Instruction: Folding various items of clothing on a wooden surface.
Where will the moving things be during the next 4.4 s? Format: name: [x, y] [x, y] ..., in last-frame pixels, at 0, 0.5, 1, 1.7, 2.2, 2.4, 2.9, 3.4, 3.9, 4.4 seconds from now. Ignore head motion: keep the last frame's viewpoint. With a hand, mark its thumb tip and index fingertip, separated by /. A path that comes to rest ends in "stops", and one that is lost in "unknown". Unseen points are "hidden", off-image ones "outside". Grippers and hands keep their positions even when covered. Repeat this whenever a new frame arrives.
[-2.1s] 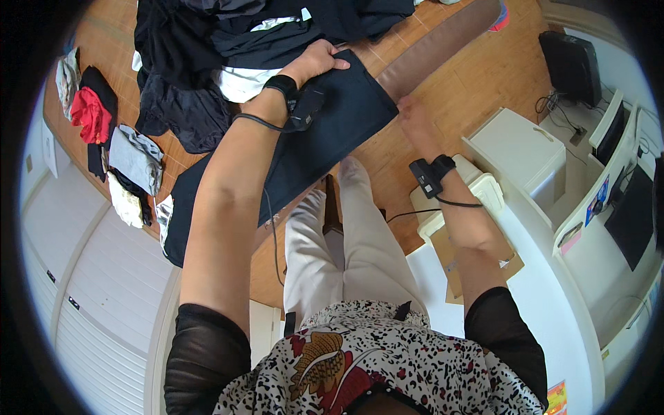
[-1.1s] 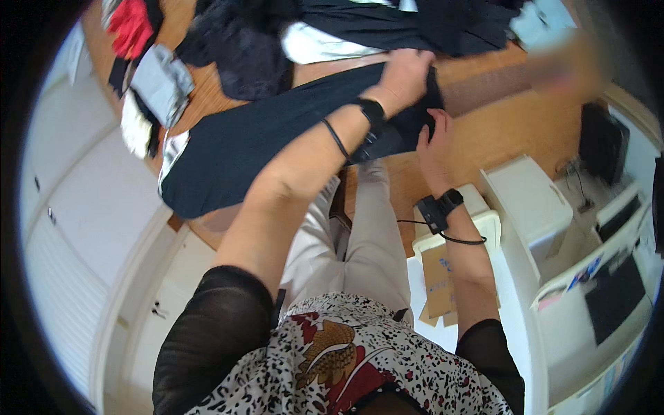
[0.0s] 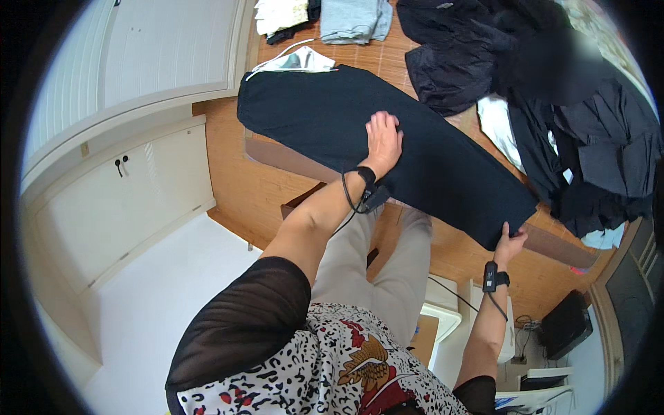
black drawstring pants: [384, 140] [360, 127] [316, 122] [323, 113] [320, 116] [319, 115] [301, 116] [393, 139] [407, 141] [409, 144]
left hand: [399, 135]/[397, 121] [448, 177]/[438, 143] [293, 118]/[295, 114] [256, 94]/[256, 96] [267, 108]/[256, 100] [266, 109]/[253, 105] [243, 112]/[240, 104] [323, 125]/[312, 114] [340, 130]/[329, 114] [374, 165]/[404, 129]
right hand: [506, 223]/[519, 226] [479, 207]/[486, 199] [326, 167]/[322, 152] [397, 140]/[420, 139] [375, 129]/[397, 132] [376, 125]/[392, 126] [375, 127]/[383, 118] [482, 169]/[484, 162] [485, 180]/[493, 179] [461, 179]/[477, 163]

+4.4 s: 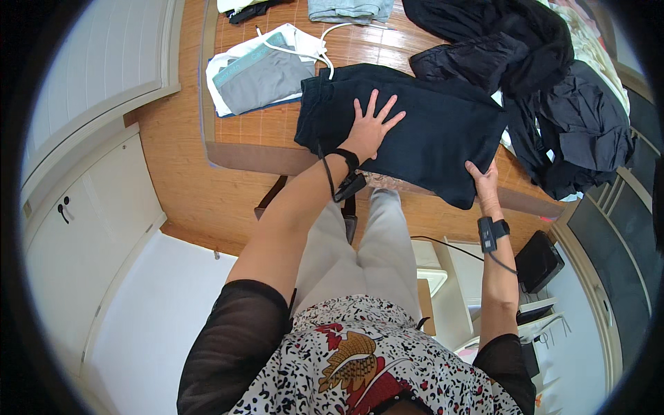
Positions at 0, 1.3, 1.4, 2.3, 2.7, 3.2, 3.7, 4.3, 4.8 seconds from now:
black drawstring pants: [410, 130] [370, 116] [370, 116] [345, 115] [328, 117] [303, 122] [289, 125] [286, 129] [287, 132]
folded gray underwear and white shirt: [265, 75] [265, 75] [265, 75] [260, 43] stops
left hand: [373, 153]/[404, 115] [328, 124]/[307, 116] [329, 124]/[316, 119] [251, 59]/[256, 63] [257, 113]/[264, 120] [262, 133]/[266, 120] [245, 123]/[248, 119] [252, 129]/[256, 113] [252, 139]/[264, 124]
right hand: [465, 162]/[475, 145] [389, 140]/[410, 133] [388, 138]/[402, 131] [344, 151]/[346, 150] [322, 156]/[322, 155] [318, 144]/[323, 146] [334, 107]/[350, 84] [270, 75]/[256, 38] [272, 52]/[261, 36]

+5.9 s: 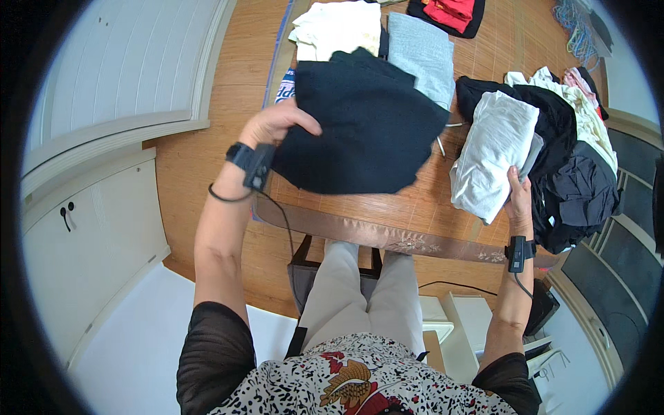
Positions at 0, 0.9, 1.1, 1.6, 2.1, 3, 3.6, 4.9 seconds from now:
black drawstring pants: [358, 127] [330, 80] [315, 141] stops
folded gray underwear and white shirt: [496, 154] [324, 124] [325, 124] [334, 117] [329, 121] stops
black jacket: [552, 124] [552, 124] [552, 124] [552, 124] [528, 155] [549, 210] [530, 193] [604, 132]
dark gray trousers: [583, 187] [583, 187] [583, 187] [583, 187] [583, 187] [583, 187] [583, 191] [586, 213]
left hand: [318, 130]/[330, 109] [276, 92]/[290, 97] [265, 88]/[272, 86] [321, 132]/[318, 96] [322, 142]/[323, 109] [504, 222]/[508, 215] [503, 210]/[505, 203] [555, 234]/[547, 223]
right hand: [511, 166]/[504, 161] [323, 153]/[309, 129] [317, 150]/[317, 122] [352, 129]/[348, 109] [503, 173]/[505, 169] [488, 272]/[488, 268] [572, 209]/[573, 221] [580, 250]/[580, 246]

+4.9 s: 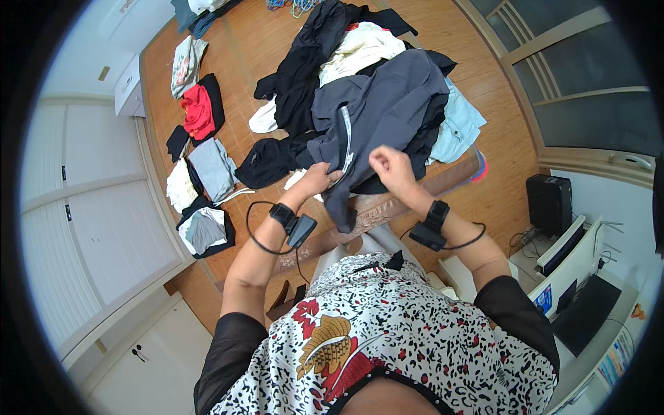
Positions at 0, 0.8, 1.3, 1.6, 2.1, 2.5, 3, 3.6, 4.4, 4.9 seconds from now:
dark gray trousers: [373, 119] [293, 203] [268, 225] [269, 206] [305, 196] [293, 201] [296, 186] [282, 193] [283, 205] [287, 174]
left hand: [342, 176]/[336, 174] [295, 260]/[293, 252] [257, 227]/[241, 210] [204, 221]/[217, 218] [258, 228]/[275, 221] [319, 250]/[295, 213] [261, 194]/[267, 184] [289, 205]/[274, 182] [236, 195]/[246, 195] [202, 219]/[209, 207]
right hand: [370, 163]/[369, 159] [305, 161]/[299, 155] [237, 218]/[228, 213] [266, 147]/[250, 134] [275, 182]/[270, 161] [293, 187]/[288, 161] [272, 193]/[269, 166] [254, 186]/[250, 171] [289, 200]/[279, 199] [406, 71]/[403, 65]

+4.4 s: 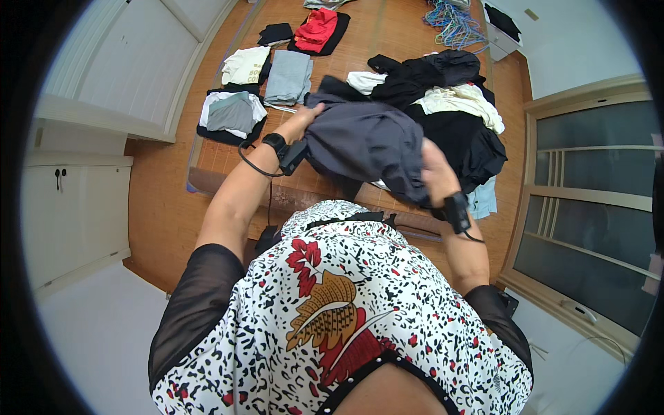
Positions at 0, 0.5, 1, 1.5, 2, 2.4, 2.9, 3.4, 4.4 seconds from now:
dark gray trousers: [365, 140] [387, 123] [355, 136] [366, 147] [364, 151] [385, 142] [402, 172] [358, 127] [352, 78]
left hand: [322, 103]/[321, 113] [277, 92]/[293, 91] [361, 78]/[363, 82] [355, 151]/[344, 128] [308, 113]/[317, 112] [345, 99]/[359, 104] [423, 161]/[429, 167] [314, 90]/[325, 91] [273, 84]/[279, 65]
right hand: [407, 134]/[394, 129] [508, 133]/[506, 129] [373, 117]/[385, 130] [378, 106]/[373, 123] [410, 142]/[408, 141] [451, 129]/[448, 121] [379, 131]/[369, 123] [415, 114]/[399, 106] [530, 88]/[522, 79]

